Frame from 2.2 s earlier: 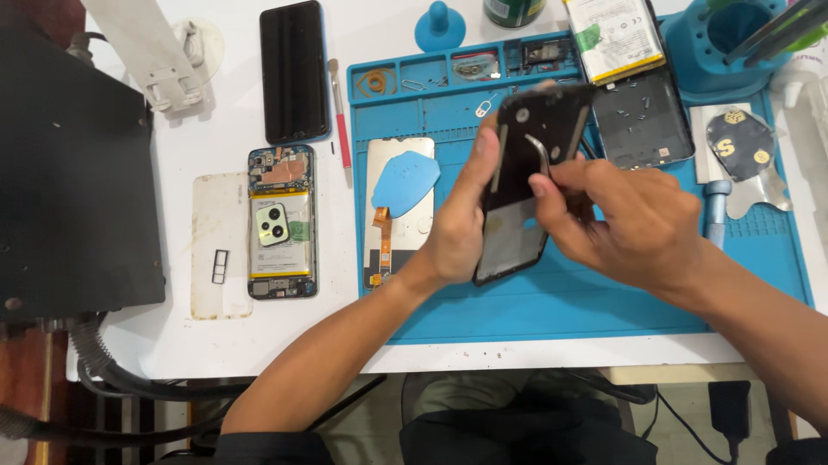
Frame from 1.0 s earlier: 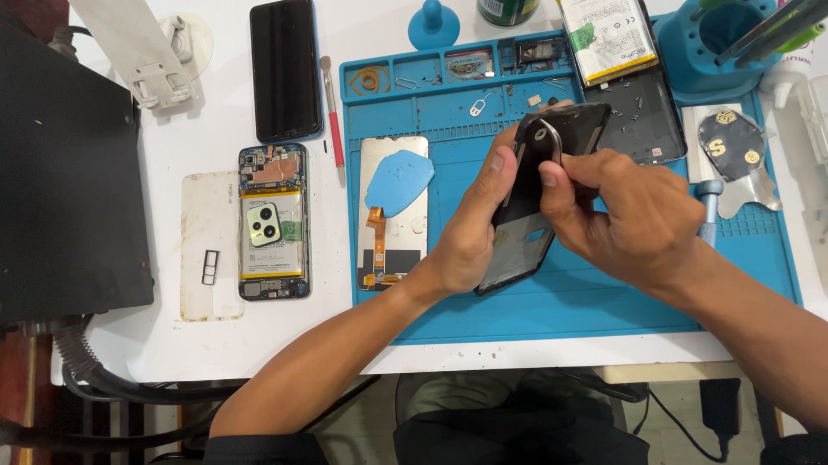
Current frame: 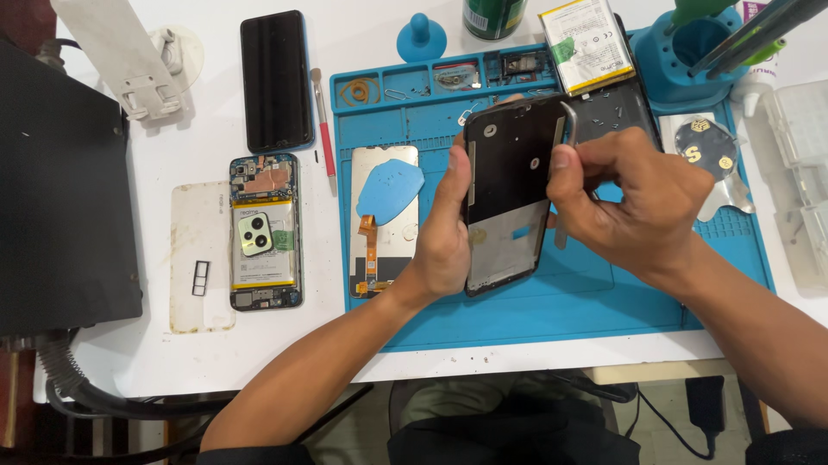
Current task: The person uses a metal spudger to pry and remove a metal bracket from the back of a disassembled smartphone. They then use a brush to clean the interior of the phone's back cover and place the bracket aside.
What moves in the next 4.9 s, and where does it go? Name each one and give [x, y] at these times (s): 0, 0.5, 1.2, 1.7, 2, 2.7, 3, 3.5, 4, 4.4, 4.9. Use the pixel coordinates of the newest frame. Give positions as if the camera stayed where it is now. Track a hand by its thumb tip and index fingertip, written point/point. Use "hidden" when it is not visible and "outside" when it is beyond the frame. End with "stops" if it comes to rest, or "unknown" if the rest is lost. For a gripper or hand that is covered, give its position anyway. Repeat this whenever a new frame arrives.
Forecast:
black and silver phone mid-frame: [510, 196] [514, 200] [506, 197] [498, 189] [481, 176] [495, 195] [492, 195] [490, 196] [489, 194] stops
curved metal tweezers: [567, 174] [563, 174] [560, 190] [550, 201] [533, 224] [580, 125] [571, 128] [569, 127] [562, 135] [568, 119] [550, 164]
left hand: [450, 171]/[494, 138] [459, 161]/[508, 121] [459, 150]/[514, 130] [460, 145]/[510, 126] [434, 133]/[482, 101] [472, 127]/[519, 131] [468, 129]/[518, 129] [466, 131]/[516, 135] [466, 128]/[517, 136] [462, 130]/[513, 138] [459, 126]/[516, 141]
right hand: [556, 147]/[579, 161] [553, 148]/[576, 164] [545, 150]/[575, 170] [534, 167]/[559, 177] [512, 204]/[538, 202] [582, 136]/[588, 121] [578, 148]/[578, 132] [582, 146]/[582, 129] [577, 149]/[574, 137] [588, 137]/[586, 129] [584, 181]/[564, 164]

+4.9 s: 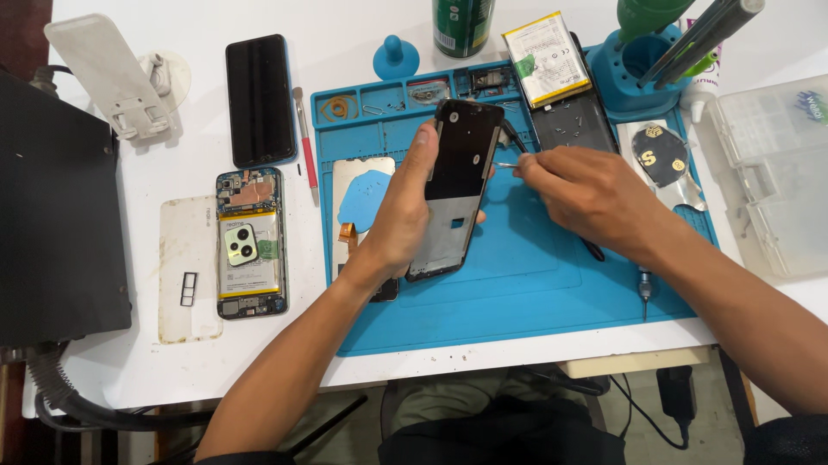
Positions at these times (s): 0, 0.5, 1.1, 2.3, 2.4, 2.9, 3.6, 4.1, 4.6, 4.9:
black and silver phone mid-frame: [455, 191] [457, 190] [450, 186] [426, 135] [418, 144] [432, 189] [498, 247] [499, 252] [495, 271] [495, 271]
curved metal tweezers: [515, 167] [516, 164] [488, 240] [572, 151] [565, 168] [601, 141] [620, 134] [591, 164] [568, 173] [448, 225]
black toothbrush-style brush: [550, 194] [550, 194] [550, 194] [550, 194] [555, 194] [572, 157] [583, 165] [576, 201] [557, 225] [554, 218]
left hand: [426, 132]/[482, 146] [425, 135]/[476, 139] [413, 131]/[468, 136] [357, 110]/[359, 111] [348, 126]/[352, 130] [357, 180]/[364, 178] [442, 255]/[402, 239] [451, 264]/[412, 228] [505, 220]/[500, 181] [419, 236]/[444, 221]
right hand: [547, 182]/[527, 166] [553, 180]/[528, 164] [521, 250]/[506, 237] [541, 185]/[582, 171] [532, 213]/[576, 184] [561, 168]/[608, 164] [574, 166]/[622, 161] [559, 207]/[608, 183] [601, 122]/[563, 187] [468, 249]/[456, 190]

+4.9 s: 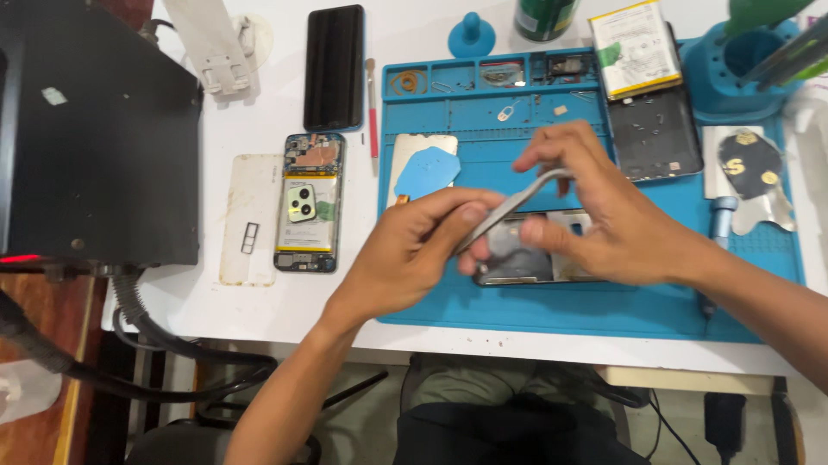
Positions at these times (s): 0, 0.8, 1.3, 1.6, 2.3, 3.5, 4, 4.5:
black and silver phone mid-frame: [550, 256] [544, 242] [544, 241] [544, 242] [545, 239] [552, 237] stops
curved metal tweezers: [508, 207] [456, 229] [457, 227] [458, 228] [506, 220] [494, 216] [510, 214] [500, 215]
left hand: [478, 213]/[503, 203] [437, 248]/[448, 219] [429, 257]/[447, 219] [425, 257]/[447, 219] [480, 245]/[497, 211] [465, 236]/[480, 213] [481, 236]/[499, 212] [473, 237]/[487, 211]
right hand: [527, 231]/[522, 172] [518, 268]/[506, 241] [517, 268]/[508, 246] [519, 274]/[505, 244] [522, 290]/[512, 254] stops

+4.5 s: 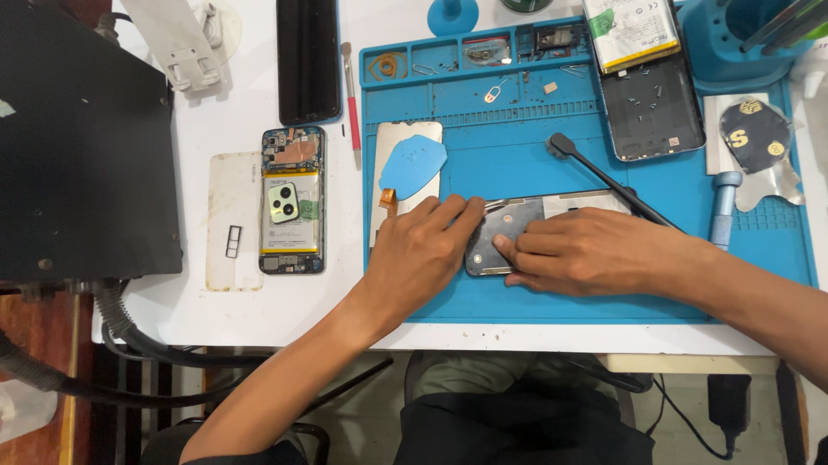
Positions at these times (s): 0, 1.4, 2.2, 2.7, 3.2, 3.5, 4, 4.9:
black and silver phone mid-frame: [546, 232] [560, 226] [561, 231] [563, 231] [561, 232] [560, 231] [558, 231] [552, 232]
curved metal tweezers: [488, 205] [590, 184] [604, 187] [605, 187] [606, 186] [611, 186] [618, 187] [617, 192]
left hand: [461, 230]/[473, 202] [553, 206]/[569, 183] [564, 204]/[591, 178] [566, 203]/[588, 180] [567, 202]/[591, 181] [570, 198]/[591, 184] [588, 193]/[588, 189] [583, 199]/[591, 189]
right hand: [517, 285]/[503, 245] [527, 285]/[532, 257] [523, 287]/[515, 252] [522, 287]/[514, 249] [523, 292]/[515, 254] [522, 291]/[512, 251] stops

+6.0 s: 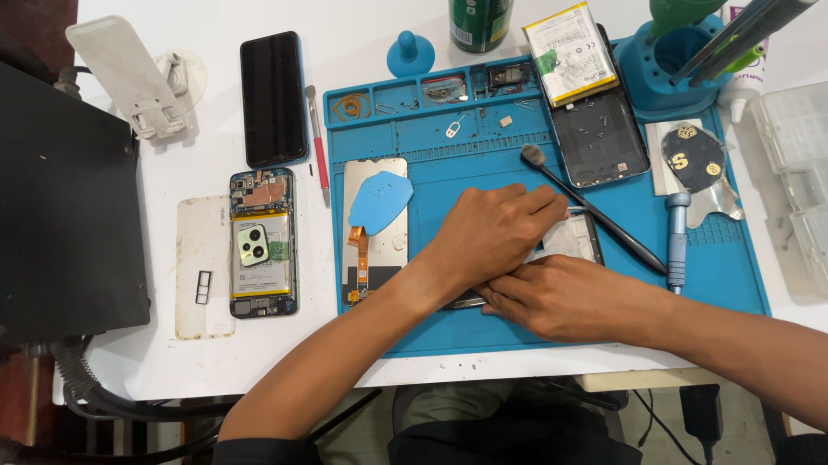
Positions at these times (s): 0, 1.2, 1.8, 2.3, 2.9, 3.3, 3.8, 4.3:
curved metal tweezers: [573, 211] [567, 211] [578, 215] [540, 222] [440, 245] [421, 249] [473, 238] [486, 233]
left hand: [541, 227]/[554, 208] [534, 226]/[544, 216] [537, 226]/[551, 216] [505, 248]/[520, 224] [408, 264]/[423, 242] [398, 265]/[404, 249] [457, 247]/[452, 243] [477, 239]/[461, 236]
right hand: [499, 320]/[485, 288] [497, 320]/[483, 288] [497, 320]/[480, 284] [495, 320]/[482, 286] [494, 317]/[473, 276] stops

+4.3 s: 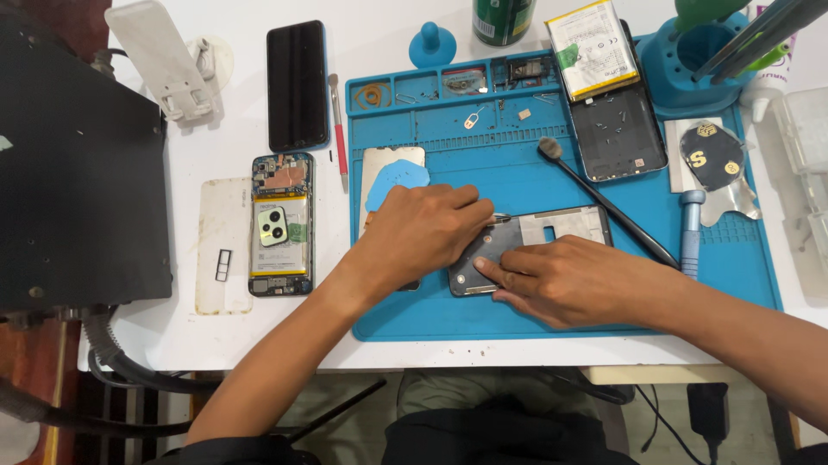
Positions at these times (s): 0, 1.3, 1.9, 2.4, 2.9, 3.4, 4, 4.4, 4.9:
curved metal tweezers: [497, 218] [477, 218] [481, 217] [447, 203] [481, 200] [437, 169] [413, 224] [425, 235] [428, 239]
left hand: [487, 224]/[472, 220] [476, 221]/[457, 221] [482, 221]/[462, 218] [465, 212]/[447, 206] [486, 211]/[477, 206] [448, 176]/[448, 154] [435, 230]/[424, 224] [425, 242]/[408, 239] [425, 247]/[408, 249]
right hand: [498, 301]/[480, 265] [499, 300]/[479, 264] [500, 302]/[478, 264] [541, 193]/[541, 183] [516, 208]/[518, 196] [528, 202]/[554, 212] [506, 293]/[492, 223] [499, 305]/[489, 219] [505, 308]/[486, 223]

